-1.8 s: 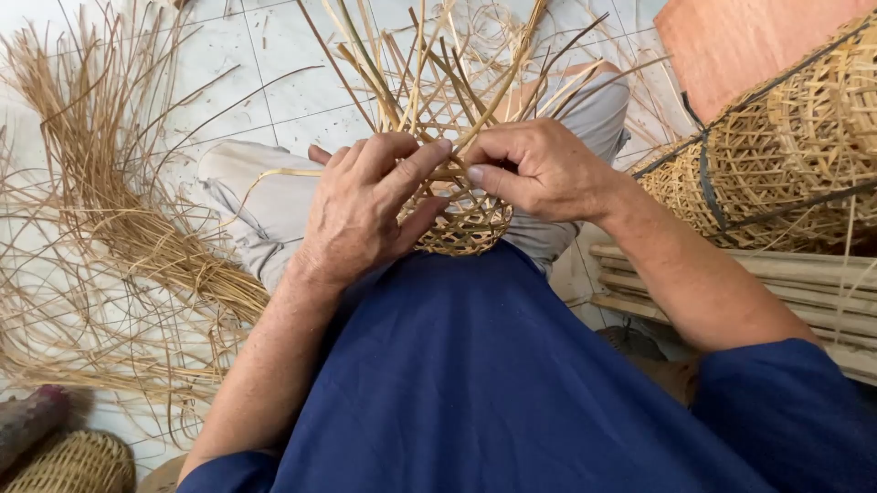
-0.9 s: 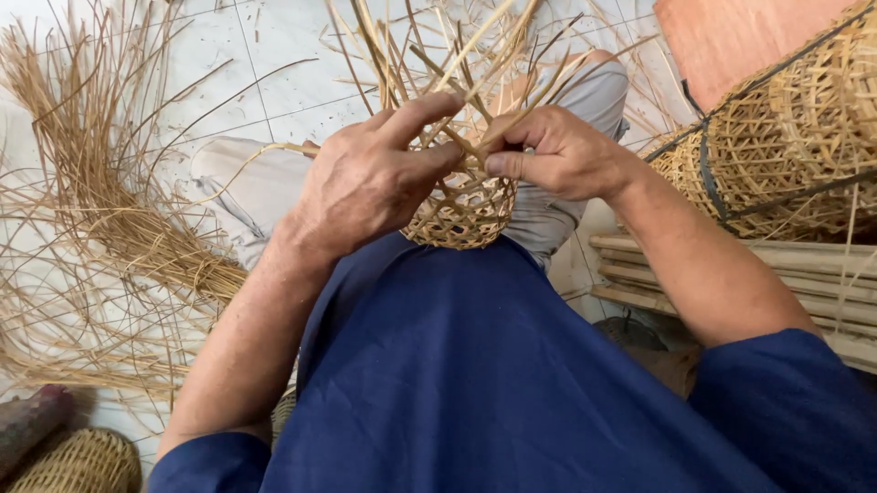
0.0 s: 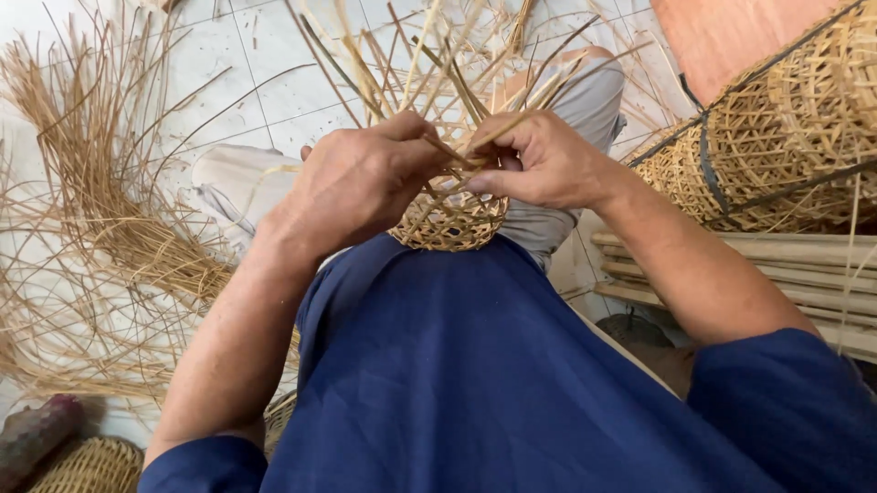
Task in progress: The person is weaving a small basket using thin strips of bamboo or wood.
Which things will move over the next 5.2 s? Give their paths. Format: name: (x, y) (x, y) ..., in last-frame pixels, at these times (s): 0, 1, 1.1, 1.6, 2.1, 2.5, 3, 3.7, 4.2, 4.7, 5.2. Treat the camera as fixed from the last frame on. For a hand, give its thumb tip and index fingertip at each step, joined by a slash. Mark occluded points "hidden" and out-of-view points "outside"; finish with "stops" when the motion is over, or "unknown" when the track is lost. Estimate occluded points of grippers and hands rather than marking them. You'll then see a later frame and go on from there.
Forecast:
left hand: (437, 166)/(448, 163) (455, 149)/(439, 173) (458, 150)/(441, 172) (465, 160)/(464, 154) (456, 154)/(453, 150) (457, 157)/(450, 152) (453, 160)/(451, 160) (438, 175)/(422, 145) (448, 168)/(437, 143) (452, 177)/(458, 142) (393, 167)/(407, 121)
right hand: (467, 189)/(470, 183) (498, 155)/(476, 150) (505, 150)/(484, 136) (480, 170)/(470, 147) (447, 120)/(446, 131) (460, 140)/(461, 135) (504, 179)/(491, 174) (490, 140)/(458, 155) (496, 156)/(469, 164) (462, 168)/(464, 168) (462, 167)/(460, 170)

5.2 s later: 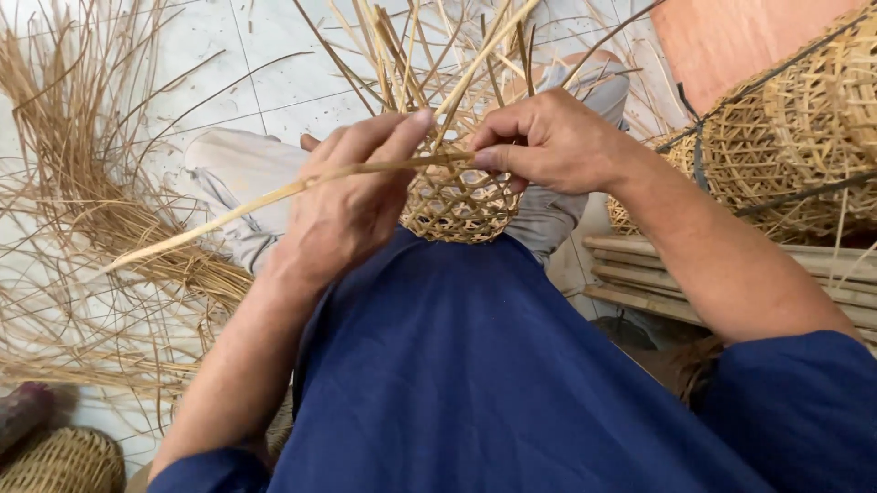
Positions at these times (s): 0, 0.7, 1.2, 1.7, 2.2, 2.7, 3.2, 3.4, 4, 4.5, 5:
small woven bamboo basket: (459, 185) (456, 189) (466, 194) (457, 185) (457, 178) (462, 173) (465, 158) (460, 174) (478, 189) stops
left hand: (403, 160)/(424, 114) (452, 128)/(442, 139) (481, 142)/(465, 151) (430, 176)/(431, 162) (390, 210)/(409, 206) (374, 219)/(374, 215) (504, 185)/(473, 202) (472, 9)/(446, 57) (490, 181)/(503, 110) (484, 174)/(495, 100) (484, 157)/(497, 109)
right hand: (472, 165)/(469, 167) (478, 172)/(475, 172) (500, 171)/(507, 180) (475, 176)/(471, 183) (466, 180)/(465, 187) (491, 160)/(489, 173) (496, 176)/(506, 183) (490, 191)/(494, 194) (510, 193)/(528, 177) (514, 186)/(519, 182) (517, 158)/(507, 167)

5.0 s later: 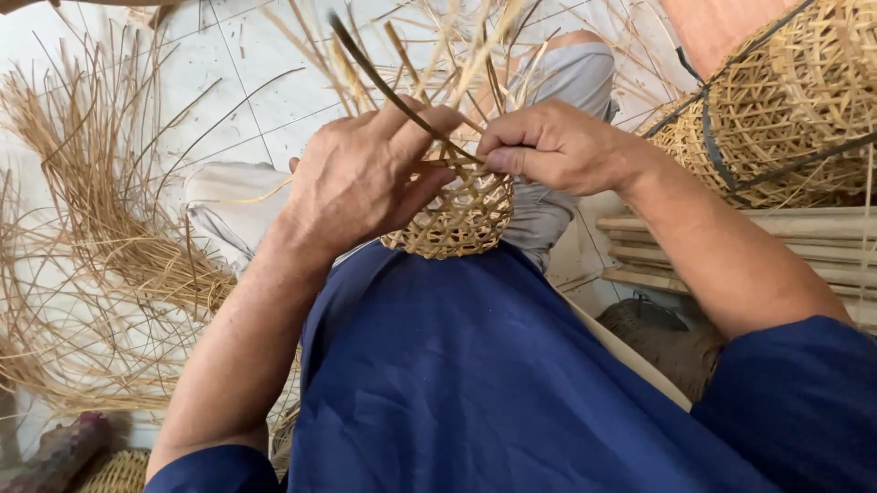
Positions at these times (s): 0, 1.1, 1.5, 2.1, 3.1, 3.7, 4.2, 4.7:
small woven bamboo basket: (449, 200) (439, 202) (435, 204) (451, 203) (449, 213) (451, 204) (438, 171) (440, 165)
left hand: (450, 168)/(453, 120) (419, 168)/(436, 153) (429, 166)/(445, 159) (424, 163)/(424, 164) (453, 171)/(450, 184) (454, 157)/(443, 174) (472, 197)/(450, 202) (478, 206)/(456, 201)
right hand: (488, 163)/(481, 172) (462, 178)/(473, 173) (455, 189)/(481, 179) (476, 154)/(468, 160) (468, 174)/(461, 189) (471, 192)/(475, 171) (576, 174)/(571, 171) (510, 214)/(525, 180)

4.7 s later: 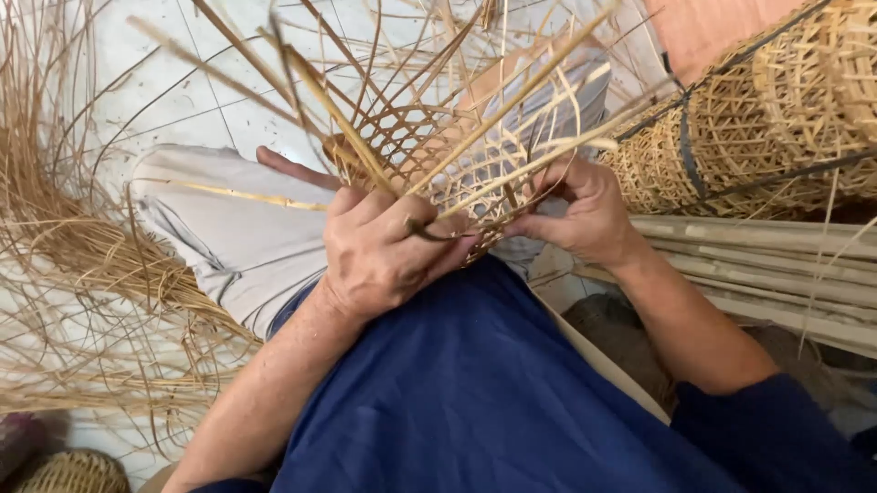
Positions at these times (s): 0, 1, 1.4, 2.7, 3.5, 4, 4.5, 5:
small woven bamboo basket: (436, 181) (431, 197) (428, 200) (416, 207) (429, 208) (427, 211) (435, 207) (436, 209)
left hand: (478, 232)/(455, 227) (469, 207)/(451, 211) (462, 204)/(445, 211) (441, 194)/(421, 203) (448, 205)/(439, 194) (425, 197)/(419, 181) (432, 197)/(427, 180) (431, 203)/(430, 185)
right hand: (504, 233)/(523, 198) (524, 237)/(505, 156) (510, 235)/(489, 154) (446, 197)/(432, 194) (475, 166)/(442, 172) (474, 176)/(445, 192) (458, 200)/(459, 195) (460, 207)/(463, 209)

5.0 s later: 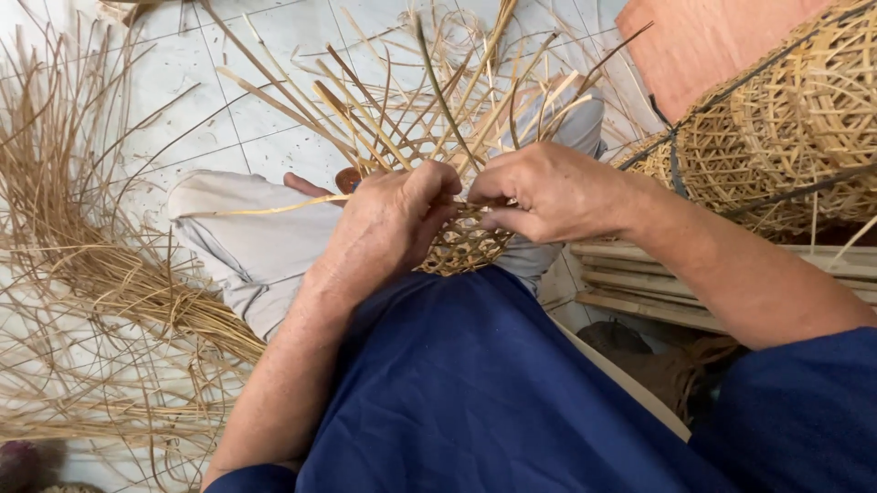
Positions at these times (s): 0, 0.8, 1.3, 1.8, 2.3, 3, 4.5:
left hand: (451, 210)/(452, 193) (438, 189)/(439, 179) (507, 162)/(481, 153) (421, 171)/(388, 160) (428, 167)/(399, 172) (412, 199)/(389, 183) (397, 264)/(403, 259)
right hand: (478, 213)/(480, 215) (449, 201)/(457, 215) (448, 207)/(446, 212) (450, 202)/(461, 206) (450, 204)/(454, 205) (452, 205)/(447, 211) (479, 190)/(461, 199)

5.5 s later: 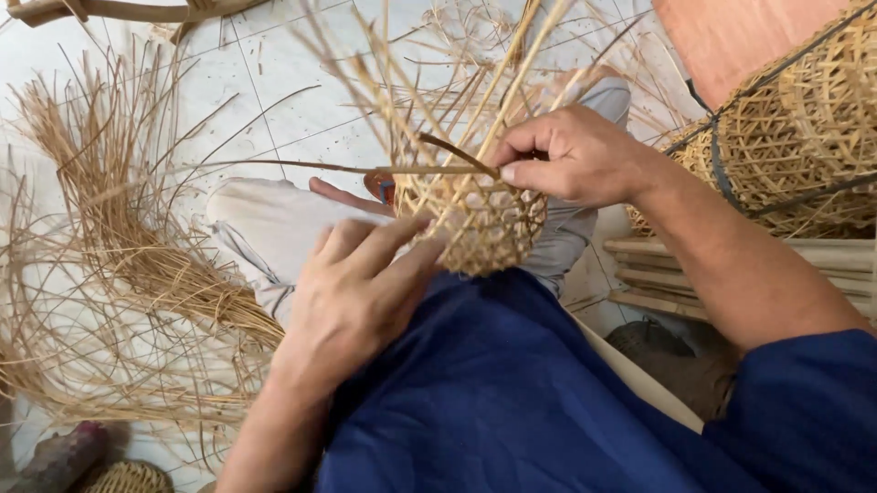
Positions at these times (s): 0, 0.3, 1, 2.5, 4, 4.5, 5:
small woven bamboo basket: (469, 208) (481, 221) (480, 231) (490, 212) stops
left hand: (439, 264)/(447, 236) (470, 200)/(472, 159) (471, 190)/(490, 184) (474, 173)/(487, 164) (483, 177)/(490, 171) (484, 173)/(491, 164) (490, 170)/(494, 166)
right hand: (507, 176)/(491, 182) (501, 212)/(504, 196) (502, 205)/(493, 203) (504, 198)/(519, 176) (501, 162)/(484, 167) (503, 142)/(493, 135) (513, 145)/(506, 149)

